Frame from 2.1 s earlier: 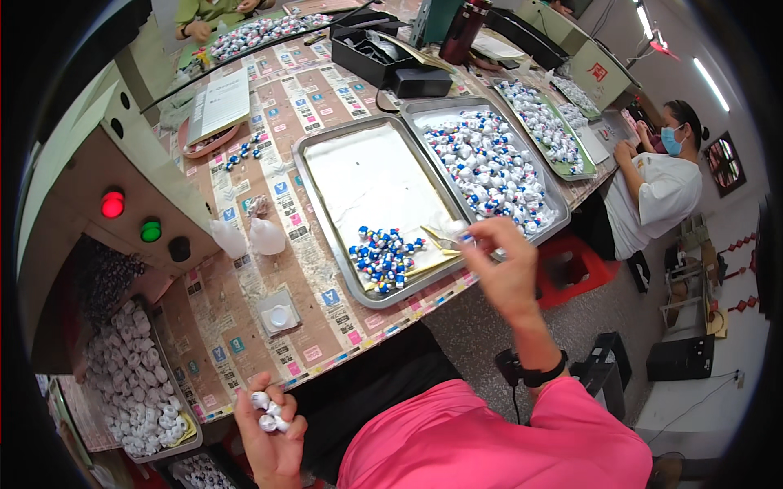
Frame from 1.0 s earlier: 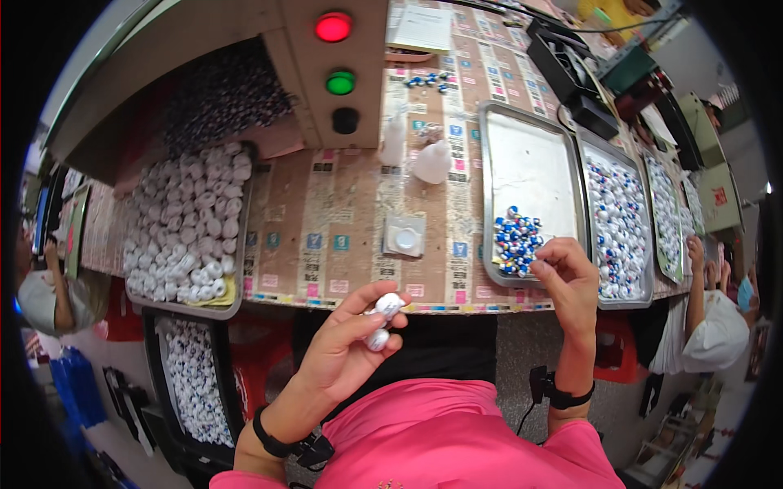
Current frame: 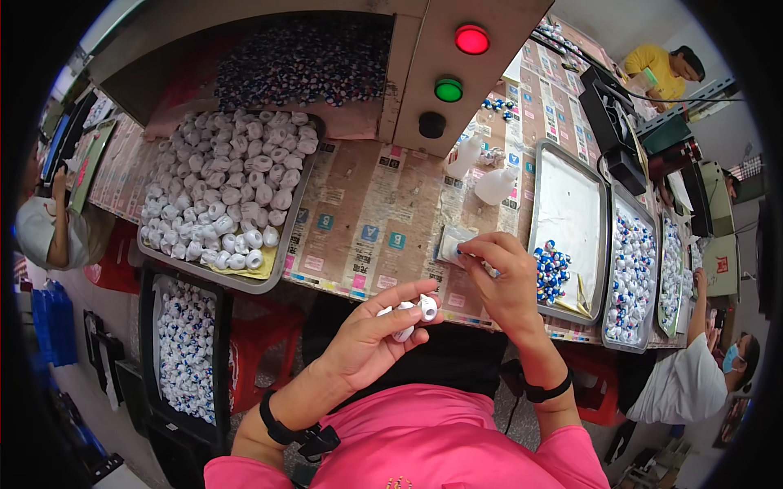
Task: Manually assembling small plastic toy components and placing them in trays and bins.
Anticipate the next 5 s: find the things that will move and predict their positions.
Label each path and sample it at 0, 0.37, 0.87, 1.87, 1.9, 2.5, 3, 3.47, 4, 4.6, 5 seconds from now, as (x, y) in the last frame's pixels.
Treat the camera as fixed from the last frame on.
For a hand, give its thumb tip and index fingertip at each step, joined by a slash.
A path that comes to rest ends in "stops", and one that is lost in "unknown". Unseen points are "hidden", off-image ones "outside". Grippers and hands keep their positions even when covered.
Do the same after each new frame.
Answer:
small blue toy body: (461, 249) (466, 265) (451, 307) (455, 323) (455, 323) (617, 294) hidden hidden hidden hidden hidden
small blue toy body: hidden hidden hidden hidden hidden hidden hidden (562, 274) (559, 273) (480, 257) (461, 246)
left hand: (414, 307)/(430, 288) (417, 306)/(426, 285) (424, 310)/(432, 290) (436, 329)/(436, 301) (438, 329)/(438, 301) (405, 303)/(415, 293) (402, 293)/(421, 285) (394, 295)/(409, 281) (400, 299)/(413, 279) (407, 306)/(421, 279) (394, 295)/(413, 280)
right hand: (469, 259)/(468, 249) (474, 274)/(474, 261) (460, 316)/(457, 297) (459, 331)/(466, 307) (461, 332)/(467, 309) (609, 303)/(617, 297) (593, 299)/(599, 288) (564, 282)/(568, 271) (565, 277)/(557, 264) (486, 263)/(487, 249) (469, 255)/(467, 246)

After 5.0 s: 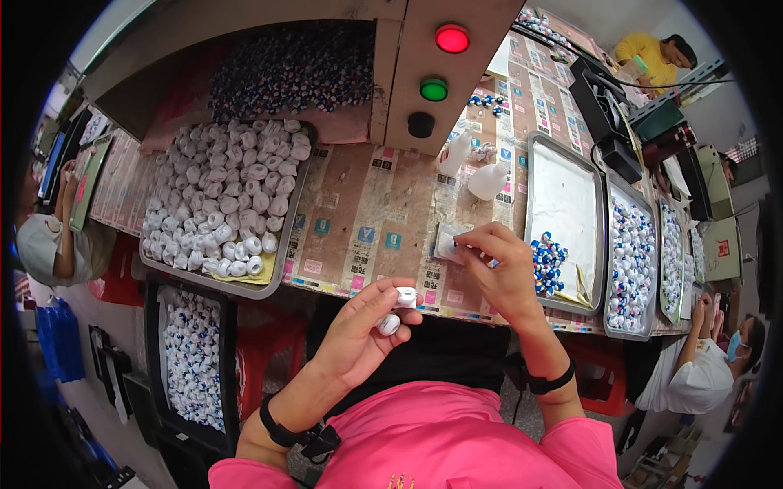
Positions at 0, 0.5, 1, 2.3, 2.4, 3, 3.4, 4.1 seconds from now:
handful of white toy heads: (398, 309) (419, 307) (420, 315) (410, 312) (411, 315) (422, 303) (409, 306) (417, 299)
small blue toy body: (456, 243) (456, 295) (452, 313) hidden hidden hidden hidden hidden
small blue toy body: hidden hidden hidden (556, 285) (555, 283) (500, 275) (465, 250) (453, 283)
left hand: (392, 295)/(410, 279) (425, 304)/(435, 285) (435, 317)/(441, 294) (403, 301)/(416, 283) (405, 304)/(418, 286) (410, 305)/(425, 282) (401, 308)/(411, 286) (413, 302)/(424, 281)
right hand: (465, 252)/(462, 243) (466, 303)/(465, 287) (461, 317)/(460, 304) (560, 292)/(562, 281) (558, 289)/(560, 278) (501, 285)/(498, 270) (471, 261)/(468, 244) (466, 288)/(465, 273)

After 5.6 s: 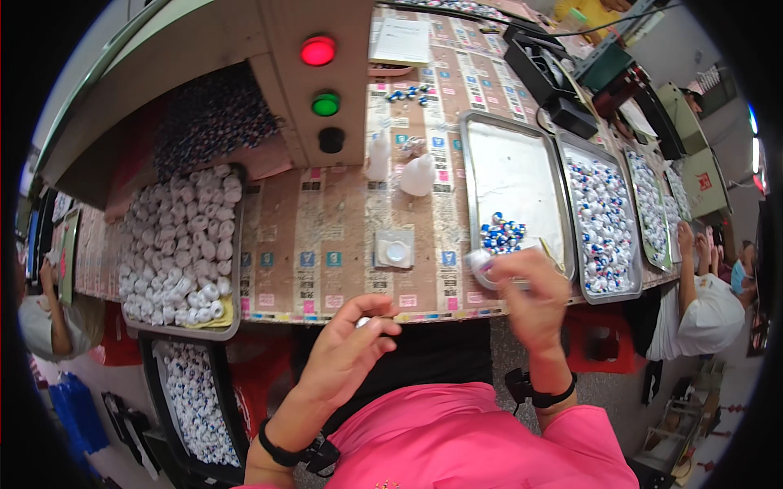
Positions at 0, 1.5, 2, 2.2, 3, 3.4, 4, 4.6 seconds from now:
handful of white toy heads: (365, 323) (368, 307) (365, 309) (364, 307) (385, 317) (405, 308) hidden hidden
small blue toy body: hidden (429, 263) (400, 252) (403, 256) (398, 320) (418, 308) hidden hidden
left hand: (380, 324)/(385, 298) (359, 314)/(366, 288) (358, 319)/(366, 291) (357, 314)/(368, 289) (380, 322)/(390, 299) (401, 316)/(411, 294) (205, 282)/(184, 258) (187, 268)/(172, 251)
right hand: (502, 274)/(502, 268) (435, 270)/(430, 254) (413, 256)/(407, 246) (415, 261)/(409, 250) (409, 325)/(404, 309) (428, 316)/(425, 306) (634, 236)/(637, 228) (618, 232)/(619, 224)

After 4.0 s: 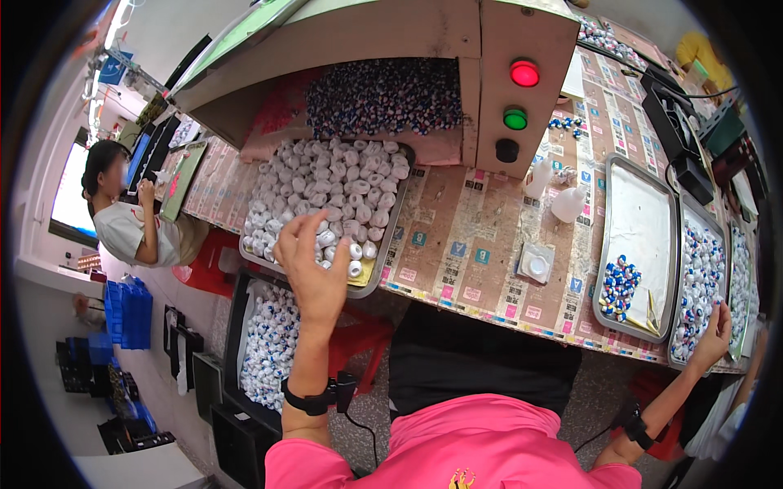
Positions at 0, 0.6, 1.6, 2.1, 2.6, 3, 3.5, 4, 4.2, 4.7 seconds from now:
handful of white toy heads: hidden (316, 228) (319, 226) (326, 241) (467, 319) (489, 341) (483, 354) (430, 368) (425, 356) (492, 357)
left hand: (347, 245)/(334, 217) (327, 227)/(317, 208) (328, 219)/(324, 202) (316, 217)/(327, 203) (463, 292)/(491, 284) (490, 313)/(515, 317) (488, 326)/(510, 330) (437, 341)/(453, 339) (430, 328)/(447, 325) (499, 338)/(517, 332)
right hand: (717, 309)/(721, 302) (706, 302)/(708, 293) (617, 301)/(621, 291) (614, 300)/(618, 287) (609, 294)/(616, 281) (610, 294)/(615, 282) (620, 271)/(621, 254) (589, 183)/(579, 169) (583, 199)/(577, 180) (624, 306)/(628, 286)

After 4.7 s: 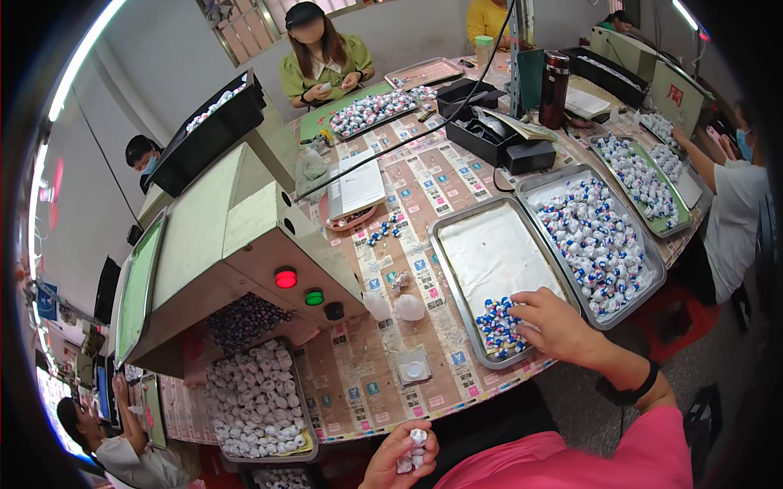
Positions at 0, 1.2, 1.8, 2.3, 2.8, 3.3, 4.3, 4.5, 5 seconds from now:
handful of white toy heads: (412, 451) (416, 446) (406, 443) (404, 435) (416, 423) (413, 426) (409, 429) (408, 430) (402, 431)
small blue toy body: hidden (499, 316) (480, 328) (468, 342) (457, 372) (446, 378) (444, 377) (443, 379) (459, 293)
left hand: (408, 438)/(424, 424) (409, 431)/(429, 418) (397, 426)/(420, 413) (393, 421)/(410, 405) (405, 410)/(418, 392) (406, 413)/(418, 396) unknown
right hand: (519, 332)/(512, 315) (501, 321)/(499, 310) (489, 334)/(481, 322) (474, 348)/(465, 336) (462, 377)/(454, 364) (453, 381)/(445, 369) (455, 382)/(444, 370) (455, 378)/(442, 369) (465, 296)/(458, 287)

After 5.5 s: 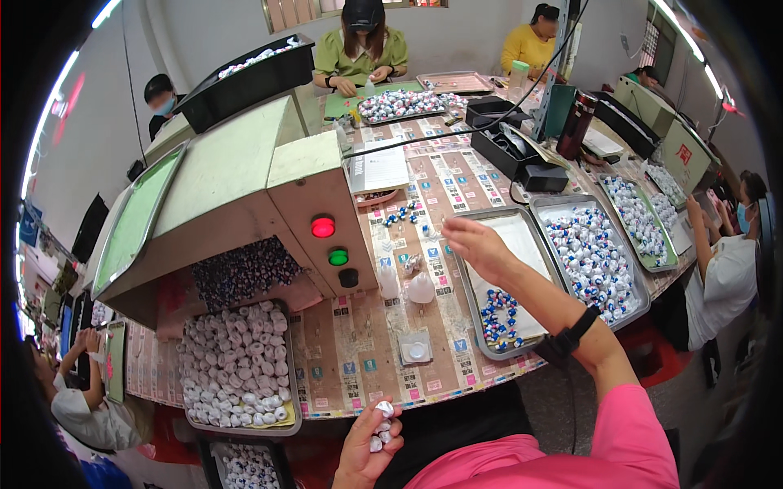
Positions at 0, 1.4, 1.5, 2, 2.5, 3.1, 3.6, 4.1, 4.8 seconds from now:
handful of white toy heads: (382, 425) (388, 424) (387, 425) (398, 420) (397, 422) (396, 423) (391, 411) stops
small blue toy body: hidden (494, 295) (496, 293) (465, 326) (451, 320) (457, 314) (441, 341) (422, 345) (418, 366)
left hand: (375, 411)/(387, 399) (381, 411)/(393, 398) (381, 411)/(393, 398) (391, 407)/(405, 393) (390, 407)/(405, 396) (392, 409)/(404, 396) (386, 398)/(397, 384) (390, 396)/(402, 382) (397, 398)/(403, 382)
right hand: (453, 234)/(448, 223) (495, 305)/(495, 295) (496, 303)/(495, 292) (469, 333)/(460, 320) (464, 319)/(443, 311) (465, 309)/(449, 304) (444, 348)/(436, 335) (431, 348)/(422, 340) (428, 367)/(422, 357)

